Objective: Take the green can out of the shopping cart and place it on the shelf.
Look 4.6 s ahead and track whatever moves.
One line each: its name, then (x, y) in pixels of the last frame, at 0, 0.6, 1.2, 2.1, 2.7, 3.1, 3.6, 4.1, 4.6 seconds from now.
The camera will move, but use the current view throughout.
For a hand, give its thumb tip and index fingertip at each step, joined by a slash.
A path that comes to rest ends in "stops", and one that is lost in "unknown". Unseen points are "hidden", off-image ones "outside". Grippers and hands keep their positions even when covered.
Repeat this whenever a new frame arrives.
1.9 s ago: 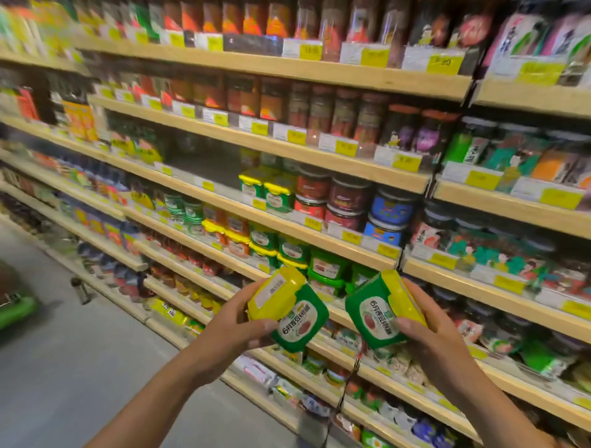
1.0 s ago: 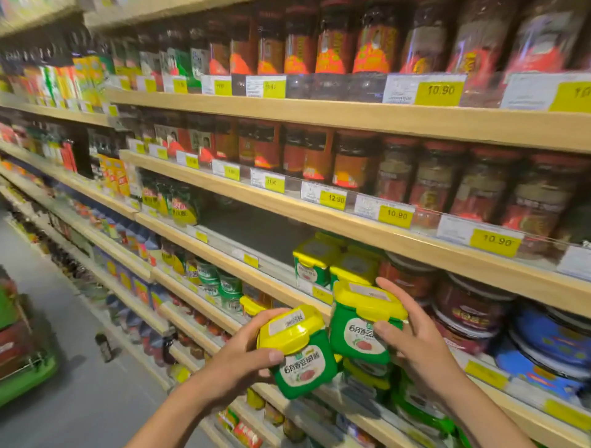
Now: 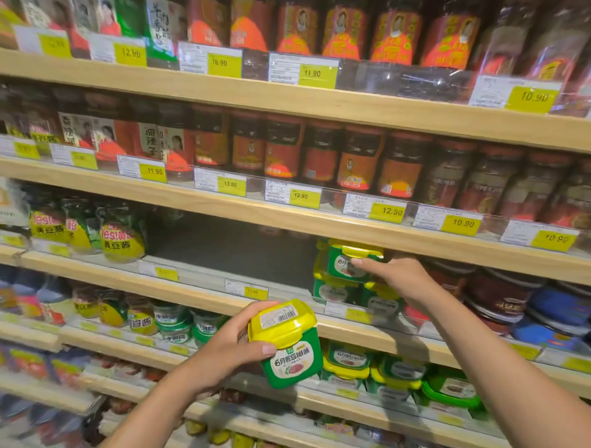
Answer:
green tub with yellow lid: (354, 260) (339, 254) stops
green tub with yellow lid: (285, 343) (273, 338) (301, 332) (416, 296) (408, 274) (397, 267) stops
left hand: (281, 350)/(284, 308) (268, 344)/(274, 304) (295, 341)/(299, 298) (417, 315)/(387, 283) (380, 310)/(387, 263) (381, 301)/(374, 257) (381, 300)/(372, 262) (382, 298)/(368, 258) (426, 375)/(435, 319)
right hand: (355, 259)/(372, 273) (339, 250)/(346, 241) (362, 269)/(388, 279) (425, 335)/(433, 306) (414, 293)/(429, 270) (399, 308)/(422, 270) (388, 305)/(414, 272) (392, 304)/(417, 272) (478, 379)/(497, 330)

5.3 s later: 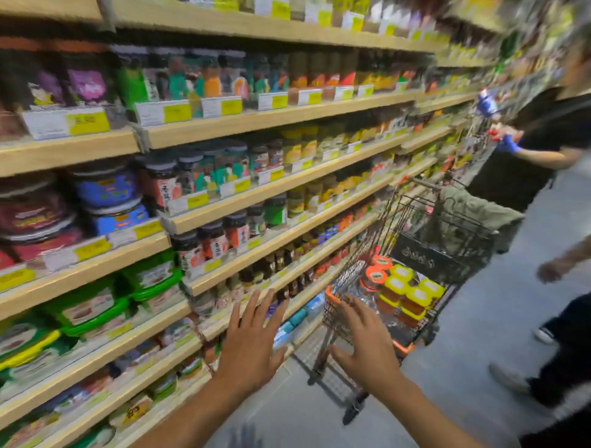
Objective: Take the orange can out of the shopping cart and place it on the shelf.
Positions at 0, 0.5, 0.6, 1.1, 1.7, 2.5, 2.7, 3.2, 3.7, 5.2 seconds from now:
orange tub with yellow lid: (394, 289) (394, 289) (394, 289) (394, 289) (394, 289) (400, 290) (399, 292) (396, 294) (390, 287) (357, 225)
orange tub with yellow lid: (416, 301) (416, 301) (416, 301) (416, 301) (416, 301) (415, 300) (415, 301) (417, 301) (418, 301) (395, 207)
left hand: (285, 349)/(283, 303) (361, 302)/(358, 278) (368, 292)/(367, 267) (382, 271)/(383, 251) (393, 275)/(386, 259) (408, 288)/(390, 270) (408, 291)/(389, 271) (406, 295)/(390, 273) (404, 282)/(390, 269) (370, 209)/(351, 214)
right hand: (328, 345)/(340, 301) (400, 306)/(419, 289) (406, 298)/(424, 284) (421, 281)/(434, 271) (427, 293)/(427, 286) (416, 298)/(420, 286) (415, 299)/(419, 286) (426, 301)/(413, 277) (427, 293)/(406, 283) (408, 198)/(394, 194)

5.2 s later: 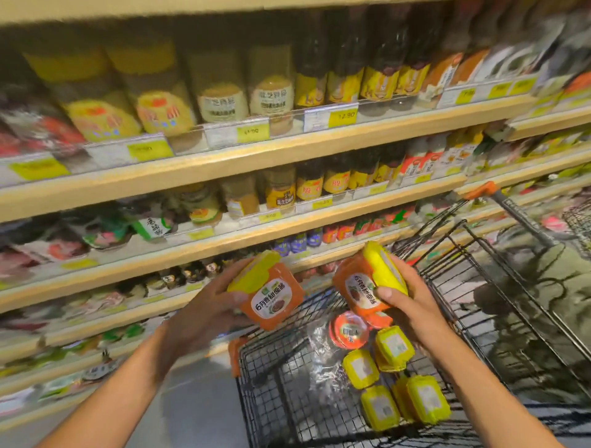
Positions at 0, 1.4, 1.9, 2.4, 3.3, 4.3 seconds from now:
orange tub with yellow lid: (369, 282) hidden hidden hidden hidden outside

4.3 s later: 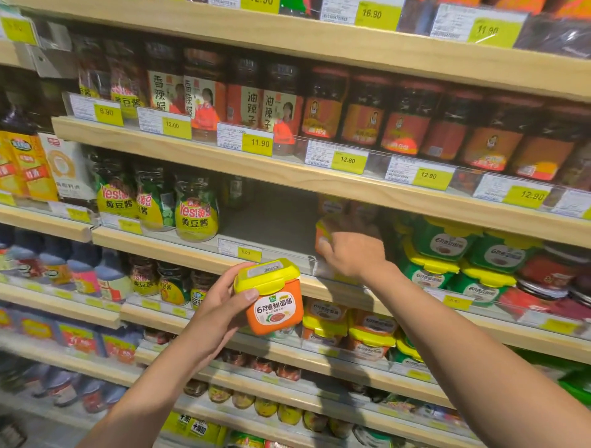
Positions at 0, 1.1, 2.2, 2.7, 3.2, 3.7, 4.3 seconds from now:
orange tub with yellow lid: (271, 297) (314, 225) (334, 224) (336, 223) (334, 223) (334, 223) hidden
orange tub with yellow lid: (334, 242) (371, 229) (369, 230) (369, 230) (375, 230) (375, 230) hidden
left hand: (263, 294)/(260, 265) (313, 227)/(300, 208) (323, 219)/(336, 211) (328, 223)/(338, 210) (328, 246)/(313, 240) (419, 328)/(429, 275) outside
right hand: (321, 236)/(336, 250) (364, 246)/(364, 251) (372, 253)/(368, 260) (371, 249)/(366, 252) (355, 245)/(366, 264) (471, 324)/(479, 286) outside

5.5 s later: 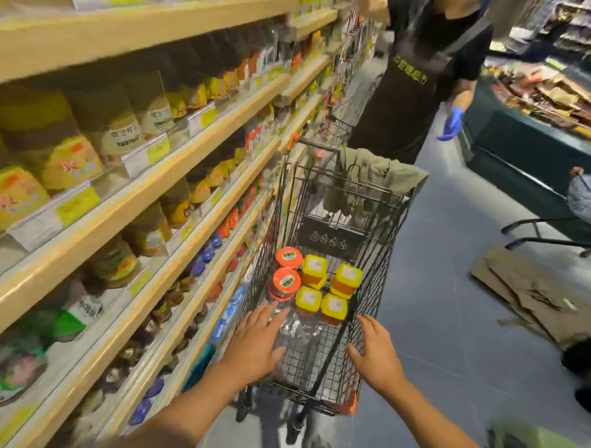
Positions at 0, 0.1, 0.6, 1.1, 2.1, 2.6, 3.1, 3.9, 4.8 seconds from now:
orange tub with yellow lid: (347, 278) (347, 278) (346, 275) (340, 284) (346, 276) (339, 251) (309, 215) outside hidden
orange tub with yellow lid: (314, 269) (314, 269) (314, 269) (314, 269) (320, 269) (316, 251) (285, 230) hidden hidden
left hand: (286, 342)/(286, 302) (293, 324)/(291, 288) (316, 294)/(308, 271) (313, 303)/(305, 277) (318, 272)/(319, 250) (328, 258)/(310, 232) (317, 230)/(271, 213) unknown
right hand: (345, 342)/(360, 313) (348, 322)/(358, 296) (351, 271)/(353, 256) (343, 276)/(343, 258) (348, 270)/(347, 250) (349, 247)/(340, 225) (327, 213)/(306, 178) unknown

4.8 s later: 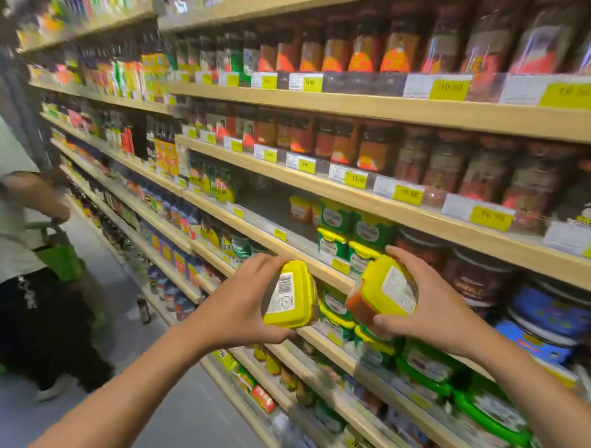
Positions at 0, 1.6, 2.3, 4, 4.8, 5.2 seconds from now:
orange tub with yellow lid: (381, 295) (287, 214) (284, 214) (298, 199) hidden hidden
orange tub with yellow lid: (291, 295) (248, 195) (248, 194) (258, 194) (287, 200) (298, 202)
left hand: (295, 333)/(295, 257) (242, 210)/(249, 181) (242, 211)/(249, 178) (249, 208)/(248, 191) (273, 202)/(263, 200) (280, 197)/(281, 205)
right hand: (375, 323)/(383, 244) (276, 207)/(293, 220) (273, 219)/(291, 227) (287, 198)/(288, 206) (283, 208)/(292, 215) (294, 209)/(301, 211)

